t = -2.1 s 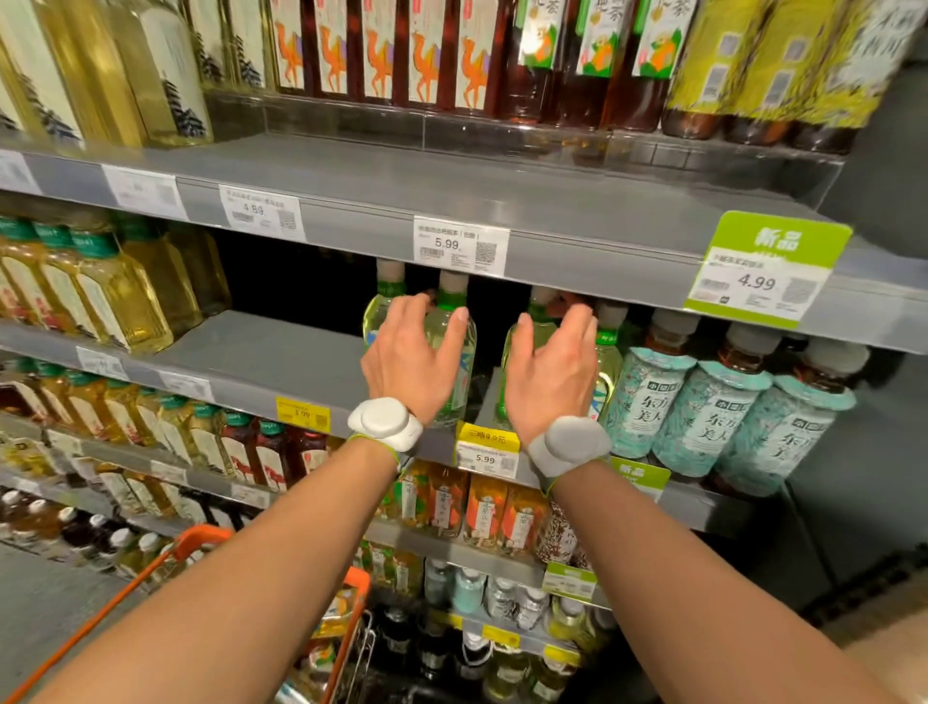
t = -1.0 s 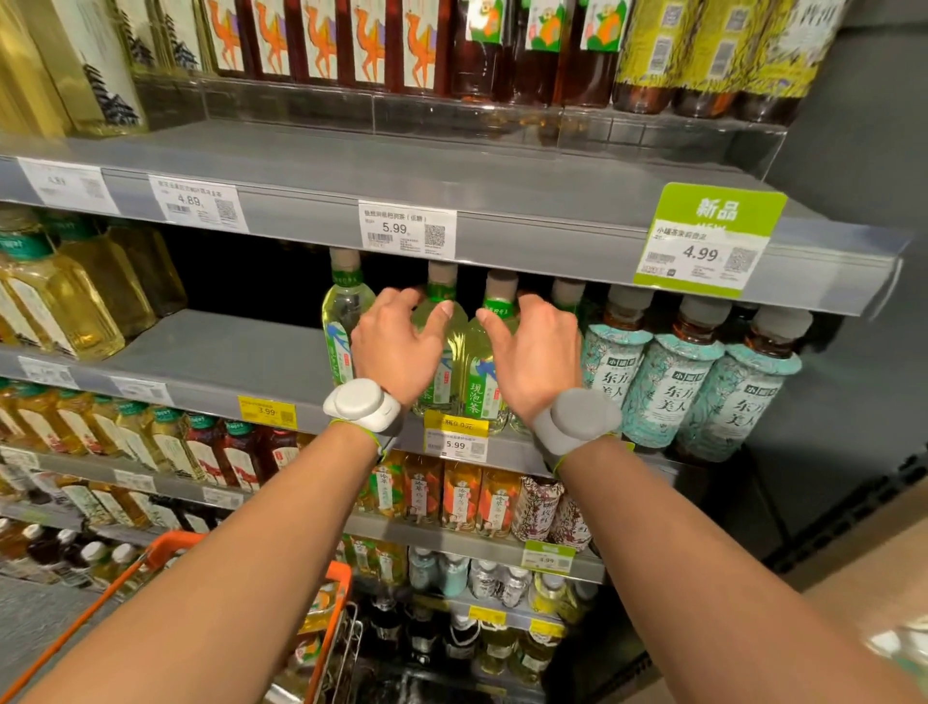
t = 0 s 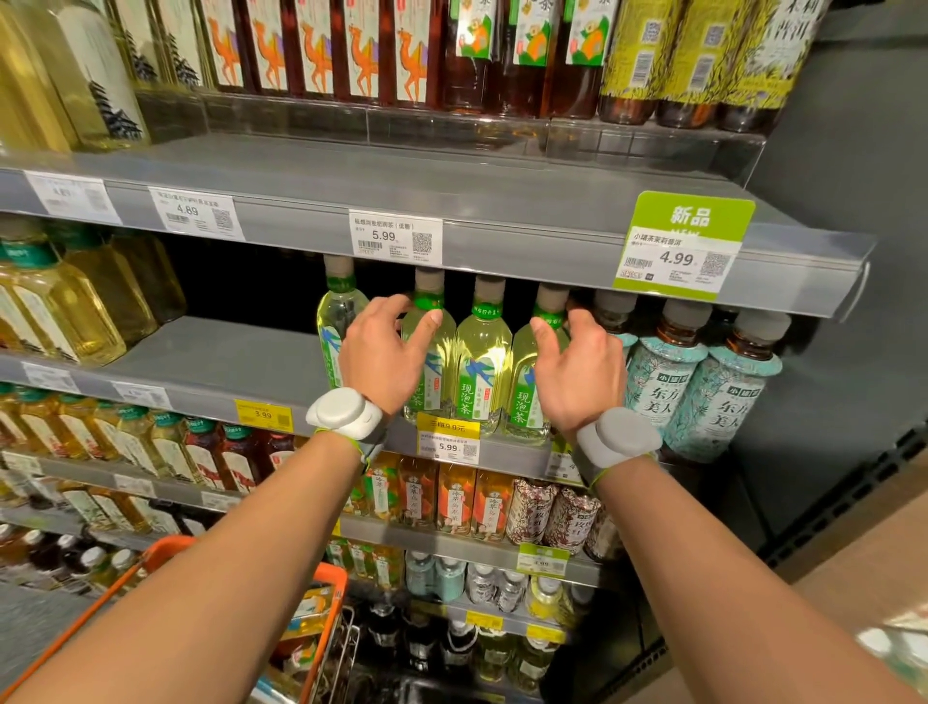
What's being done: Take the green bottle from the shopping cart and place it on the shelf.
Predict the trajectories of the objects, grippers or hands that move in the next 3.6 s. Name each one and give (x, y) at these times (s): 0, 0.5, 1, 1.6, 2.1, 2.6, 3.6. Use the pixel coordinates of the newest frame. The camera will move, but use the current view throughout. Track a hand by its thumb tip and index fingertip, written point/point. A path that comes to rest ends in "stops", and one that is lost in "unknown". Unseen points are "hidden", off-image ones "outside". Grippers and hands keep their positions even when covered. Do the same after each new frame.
green tea bottle with white cap: (339, 322) (346, 323) (357, 338) (472, 354) (543, 371) (534, 375) (540, 367)
left hand: (436, 306)/(410, 305) (368, 334)/(313, 305) (387, 331)/(326, 319) (508, 374)/(439, 340) (477, 358)/(500, 321) (461, 367)/(494, 325) (488, 360)/(496, 321)
right hand: (541, 313)/(563, 342) (540, 328)/(569, 318) (463, 356)/(478, 345) (457, 424)/(502, 324) (513, 410)/(582, 326) (512, 406)/(567, 336) (548, 370)/(567, 337)

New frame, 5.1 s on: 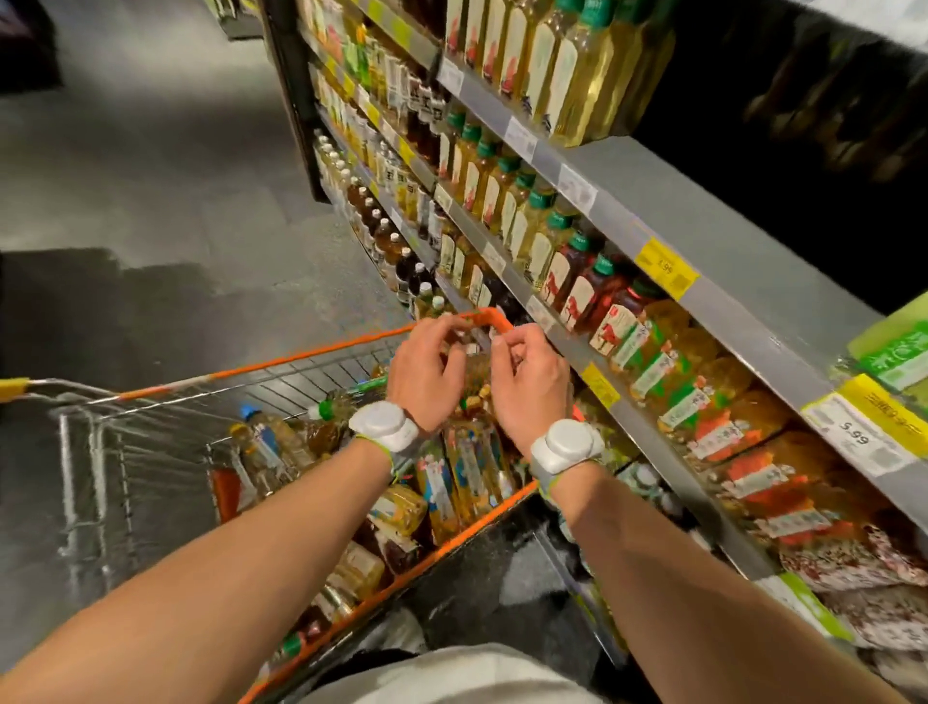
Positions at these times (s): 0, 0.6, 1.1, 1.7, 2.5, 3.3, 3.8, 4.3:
green tea bottle with white cap: hidden (394, 450) (394, 450) (390, 442) (441, 396) (789, 480) (815, 416) (805, 381)
green tea bottle with white cap: (355, 411) (355, 411) (355, 411) (354, 406) (493, 377) (873, 495) outside outside
left hand: (459, 344)/(470, 328) (329, 397)/(324, 377) (367, 442)/(361, 458) (387, 449)/(369, 453) (448, 381)/(433, 361) (908, 394)/(853, 360) outside/(922, 339) outside
right hand: (505, 338)/(509, 347) (361, 365)/(367, 369) (369, 405)/(365, 379) (379, 415)/(366, 384) (469, 406)/(511, 371) (867, 480)/outside outside outside

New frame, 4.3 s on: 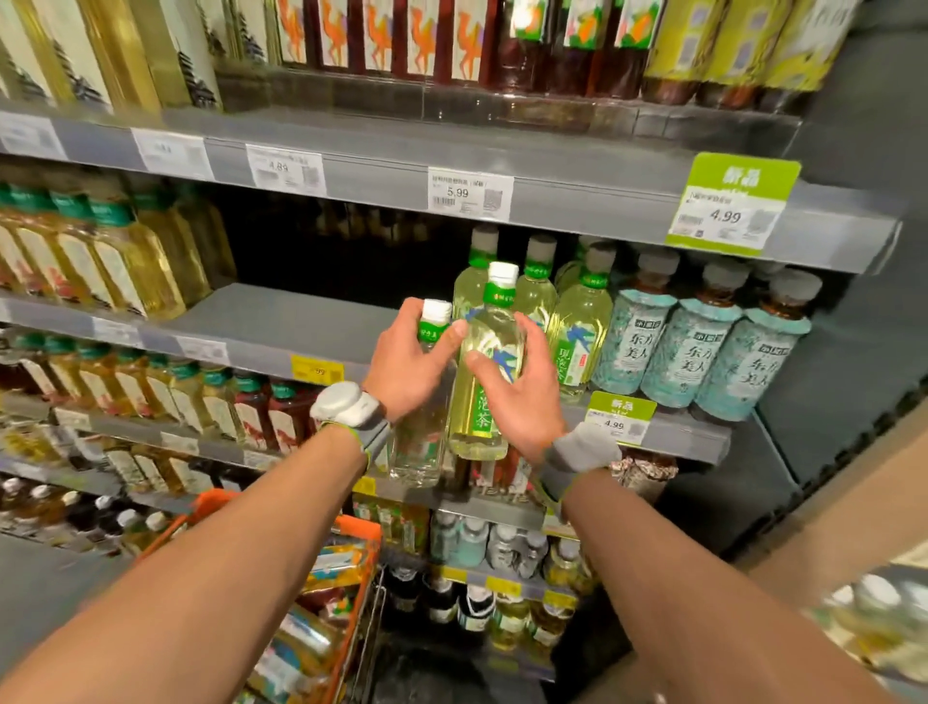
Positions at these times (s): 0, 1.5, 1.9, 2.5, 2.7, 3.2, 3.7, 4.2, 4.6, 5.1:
green tea bottle with white cap: (422, 404) (442, 334) (442, 334) (453, 353) (450, 351) (458, 323) (465, 301) (477, 302) stops
green tea bottle with white cap: (487, 366) (534, 322) (531, 308) stops
left hand: (463, 321)/(440, 324) (473, 289)/(456, 283) (473, 293)/(455, 288) (471, 304)/(460, 285) (461, 312)/(452, 305) (472, 339)/(460, 297) (479, 314)/(467, 263) (493, 314)/(478, 260) (494, 310)/(464, 280) (442, 294)/(438, 307)
right hand: (473, 349)/(513, 310) (508, 330)/(558, 289) (517, 341)/(522, 347) (418, 386)/(470, 354) (420, 388)/(480, 351) (432, 363)/(486, 326) (458, 344)/(494, 324) (483, 340)/(507, 329) (480, 337)/(498, 332) (490, 340)/(492, 341)

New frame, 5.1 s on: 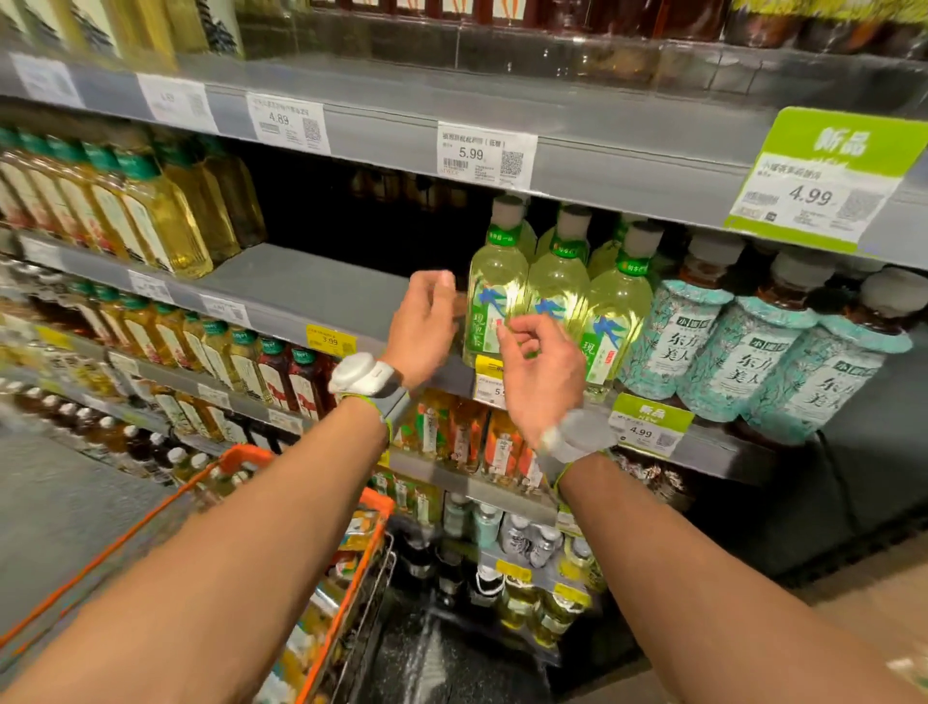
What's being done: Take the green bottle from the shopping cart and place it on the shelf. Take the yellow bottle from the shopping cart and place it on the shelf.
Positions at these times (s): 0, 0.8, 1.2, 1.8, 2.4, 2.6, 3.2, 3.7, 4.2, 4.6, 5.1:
orange-trimmed wire shopping cart: (232, 588) (232, 588) (232, 588) outside outside outside outside outside outside (93, 654) (164, 588)
left hand: (454, 272)/(453, 285) (245, 581)/(260, 595) outside outside outside outside outside outside outside outside (78, 698)/outside
right hand: (504, 327)/(507, 328) (326, 558)/(325, 566) outside outside outside outside outside outside outside outside outside

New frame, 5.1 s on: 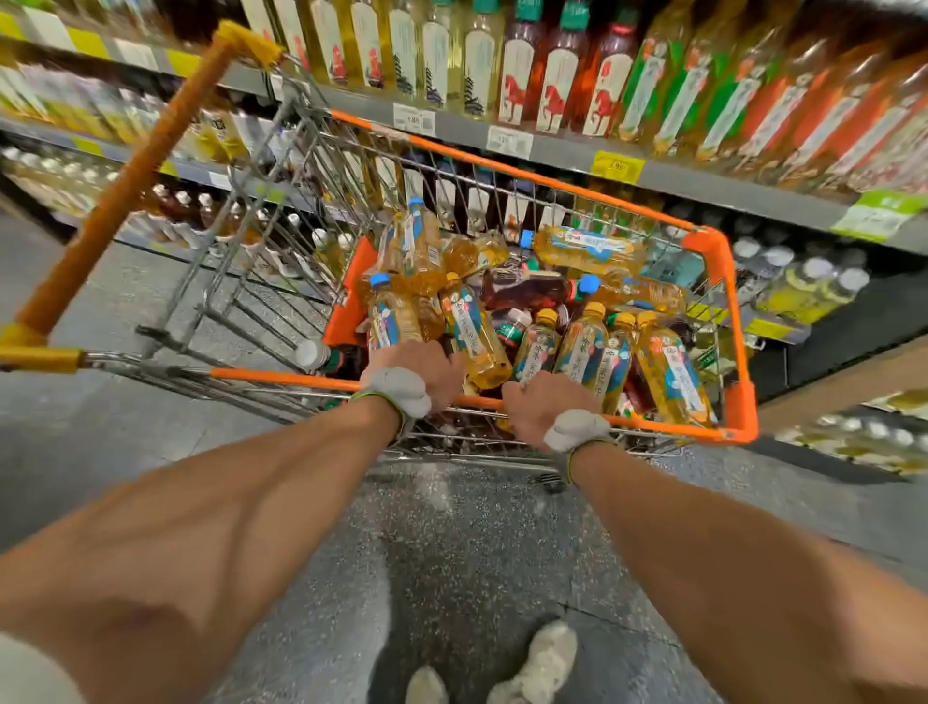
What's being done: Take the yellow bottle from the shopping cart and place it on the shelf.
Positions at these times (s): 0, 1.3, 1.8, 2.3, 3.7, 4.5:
orange-trimmed wire shopping cart: (457, 290) (481, 309) stops
yellow drink bottle with blue cap: (392, 316) (393, 298) (386, 296) (407, 300) outside outside
yellow drink bottle with blue cap: (418, 244) (393, 165) (392, 183) (416, 191) outside outside
left hand: (457, 351)/(427, 379) (409, 274)/(385, 293) (416, 304)/(411, 307) (418, 285)/(405, 292) outside outside
right hand: (510, 380)/(531, 413) (416, 250)/(439, 260) (402, 246)/(458, 242) (417, 241)/(452, 269) outside outside

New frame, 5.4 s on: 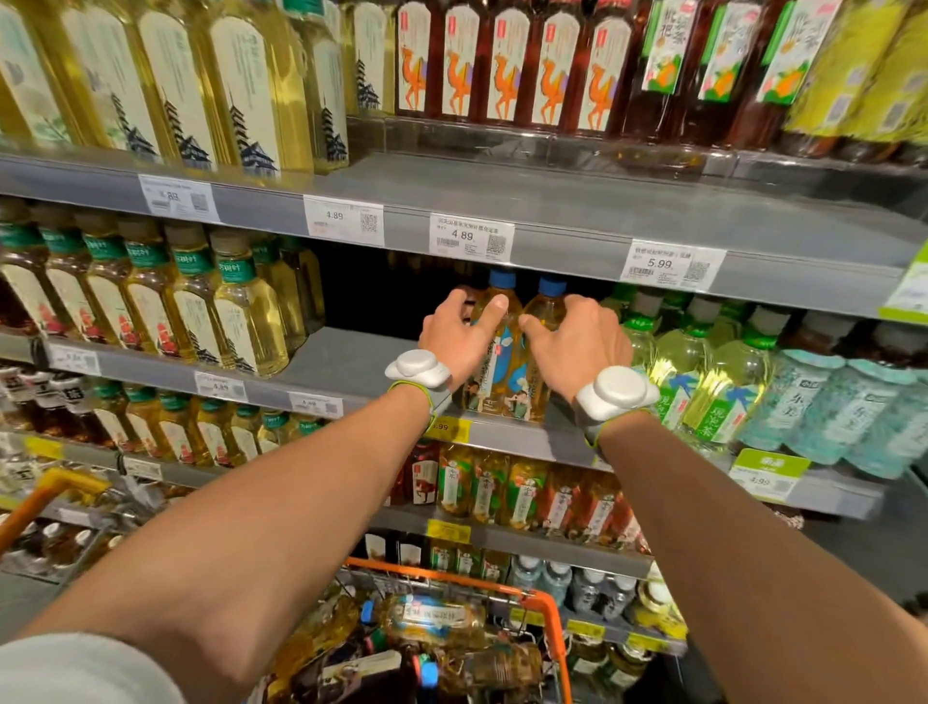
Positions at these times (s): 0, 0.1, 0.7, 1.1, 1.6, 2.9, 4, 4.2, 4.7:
yellow drink bottle with blue cap: (496, 345) (504, 348) (530, 348) (530, 351) (532, 341) hidden hidden hidden hidden
yellow drink bottle with blue cap: (541, 348) (549, 348) (577, 353) (577, 356) (581, 347) hidden hidden hidden hidden
yellow drink bottle with blue cap: (486, 669) (486, 669) (486, 669) (486, 669) (486, 669) (485, 666) (400, 649) (377, 648) (374, 642)
left hand: (506, 295)/(487, 309) (515, 296)/(494, 310) (549, 302)/(525, 319) (557, 302)/(519, 304) (498, 455)/(489, 446) (420, 679)/(415, 671) (363, 608)/(361, 648) (385, 610)/(349, 624) (383, 617)/(340, 604)
right hand: (527, 311)/(560, 319) (535, 312)/(568, 317) (568, 317)/(605, 308) (566, 321)/(601, 312) (515, 469)/(520, 472) (469, 690)/(474, 678) (415, 679)/(435, 657) (393, 652)/(424, 677) (416, 646)/(422, 605)

